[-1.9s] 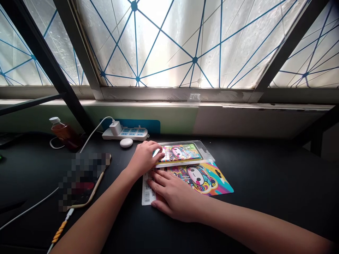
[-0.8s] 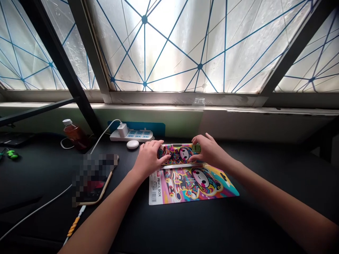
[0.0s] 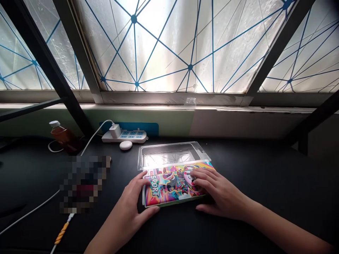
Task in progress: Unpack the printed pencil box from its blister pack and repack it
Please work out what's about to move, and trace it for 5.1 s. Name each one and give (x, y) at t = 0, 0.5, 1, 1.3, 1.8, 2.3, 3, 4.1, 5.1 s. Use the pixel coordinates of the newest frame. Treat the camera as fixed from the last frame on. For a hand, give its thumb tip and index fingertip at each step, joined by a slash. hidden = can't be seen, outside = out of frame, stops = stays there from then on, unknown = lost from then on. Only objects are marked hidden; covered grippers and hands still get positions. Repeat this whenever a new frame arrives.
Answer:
colorful printed pencil box: (177, 186) (176, 183) (176, 177) (181, 182) (182, 188) (181, 183) (183, 186) (170, 148) (166, 153)
printed cardboard backing card: (183, 182) (183, 182) (183, 182) (183, 182) (183, 182) (183, 182) (183, 182) (183, 182) (184, 175)
left hand: (153, 204)/(152, 182) (153, 203)/(143, 162) (155, 196)/(148, 172) (155, 195)/(156, 182) (163, 211)/(154, 176) (164, 211)/(154, 176) (159, 201)/(153, 175) (151, 158)/(144, 145) (172, 156)/(169, 147)
right hand: (196, 203)/(191, 183) (183, 169)/(188, 170) (197, 185)/(191, 168) (203, 177)/(202, 166) (192, 174)/(191, 172) (188, 169)/(181, 169) (219, 192)/(212, 174) (190, 152)/(190, 135) (178, 203)/(168, 172)

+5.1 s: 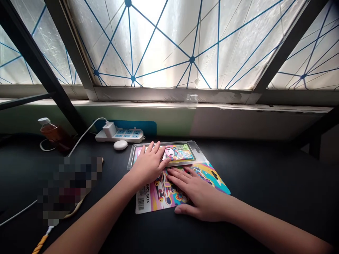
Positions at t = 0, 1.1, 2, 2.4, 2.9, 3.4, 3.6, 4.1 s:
colorful printed pencil box: (164, 154) (153, 163) (151, 163) (148, 167) (158, 169) hidden hidden hidden
clear plastic blister tray: (167, 156) (152, 164) (152, 164) (154, 169) (160, 170) hidden hidden hidden
printed cardboard backing card: (180, 187) (221, 172) (221, 167) (207, 173) (215, 176) (197, 177) (194, 178) (191, 173)
left hand: (169, 158)/(167, 148) (161, 159)/(156, 159) (162, 161)/(157, 160) (181, 167)/(179, 154) (136, 136)/(136, 136) (159, 151)/(159, 150) (164, 158)/(165, 154) (154, 149)/(154, 147)
right hand: (174, 213)/(164, 176) (205, 153)/(220, 159) (205, 148)/(217, 156) (195, 149)/(204, 159) (207, 168)/(207, 164) (187, 165)/(191, 162) (191, 161)/(193, 157) (206, 156)/(207, 158)

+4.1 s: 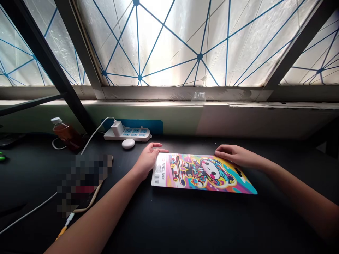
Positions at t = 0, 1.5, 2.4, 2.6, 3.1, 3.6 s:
colorful printed pencil box: hidden hidden (178, 156) (180, 157) (188, 154) (187, 153)
clear plastic blister tray: hidden hidden (179, 158) (183, 159) (190, 156) (189, 152)
printed cardboard backing card: (201, 172) (192, 163) (182, 168) (185, 169) (192, 164) (191, 142)
left hand: (161, 149)/(162, 147) (158, 141)/(156, 145) (164, 169)/(164, 146) (165, 169)/(166, 147) (172, 170)/(173, 144) (167, 156)/(166, 138)
right hand: (214, 155)/(216, 158) (213, 152)/(213, 146) (206, 172)/(209, 175) (204, 165)/(204, 157) (211, 153)/(208, 139) (220, 152)/(215, 143)

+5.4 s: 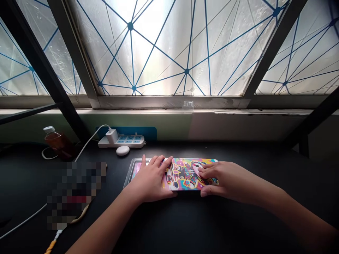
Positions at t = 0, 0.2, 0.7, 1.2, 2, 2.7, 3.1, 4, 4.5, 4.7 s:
colorful printed pencil box: (139, 169) (139, 169) (139, 169) (139, 169) (139, 169) (162, 162) (165, 165) (166, 164) (172, 169) (174, 202)
clear plastic blister tray: (135, 172) (136, 172) (149, 173) (162, 174) (157, 168) (164, 163) (169, 166) (167, 164) stops
printed cardboard backing card: (185, 174) (191, 172) (200, 171) (216, 170) (229, 166) (182, 200) (170, 202) (175, 207) stops
right hand: (196, 190)/(195, 178) (182, 208)/(174, 172) (191, 192)/(194, 175) (194, 189)/(187, 167) (203, 168)/(186, 163) outside/(137, 214) (144, 214)/(145, 208) (175, 174)/(174, 157) (190, 174)/(185, 165) (206, 211)/(194, 202)

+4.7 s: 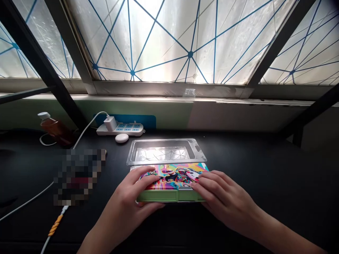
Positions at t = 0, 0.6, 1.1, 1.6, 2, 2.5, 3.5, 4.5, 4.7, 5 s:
colorful printed pencil box: (172, 183) (169, 186) (174, 184) (165, 179) (172, 183) (172, 186) (171, 183) (178, 180) (176, 164) (166, 144)
left hand: (157, 196)/(160, 178) (149, 200)/(144, 162) (150, 201)/(132, 159) (146, 189)/(144, 173) (151, 198)/(142, 165) (154, 205)/(144, 169) (150, 195)/(145, 168) (152, 194)/(140, 162) (149, 176)/(141, 148) (145, 151)/(143, 136)
right hand: (201, 192)/(190, 184) (175, 200)/(173, 178) (189, 162)/(183, 149) (184, 186)/(174, 172) (187, 174)/(179, 164) (175, 175)/(176, 171) (189, 190)/(189, 194) (210, 185)/(210, 161) (208, 172)/(208, 150) (189, 151)/(188, 136)

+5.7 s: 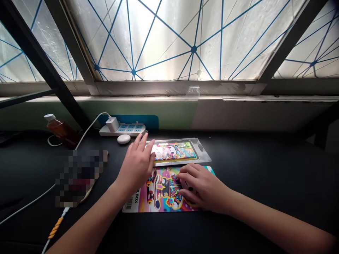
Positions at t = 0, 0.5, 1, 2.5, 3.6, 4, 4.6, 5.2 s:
colorful printed pencil box: (168, 151) (164, 150) (161, 157) (159, 159) (160, 158) (158, 158) (157, 165) hidden
clear plastic blister tray: (172, 153) (168, 150) (163, 156) (162, 160) (164, 159) (159, 158) (152, 163) hidden
printed cardboard backing card: (171, 189) (182, 196) (223, 165) (226, 161) (229, 163) (223, 159) (207, 168) (205, 172)
left hand: (155, 153)/(155, 142) (169, 154)/(169, 143) (168, 157)/(170, 152) (170, 158)/(167, 153) (170, 158)/(169, 153) (171, 157)/(169, 153) (163, 147)/(161, 138) (166, 150)/(161, 142)
right hand: (183, 188)/(178, 179) (187, 174)/(195, 173) (218, 150)/(234, 155) (223, 142)/(236, 150) (223, 144)/(236, 150) (221, 141)/(235, 150) (210, 156)/(213, 159) (200, 159)/(208, 161)

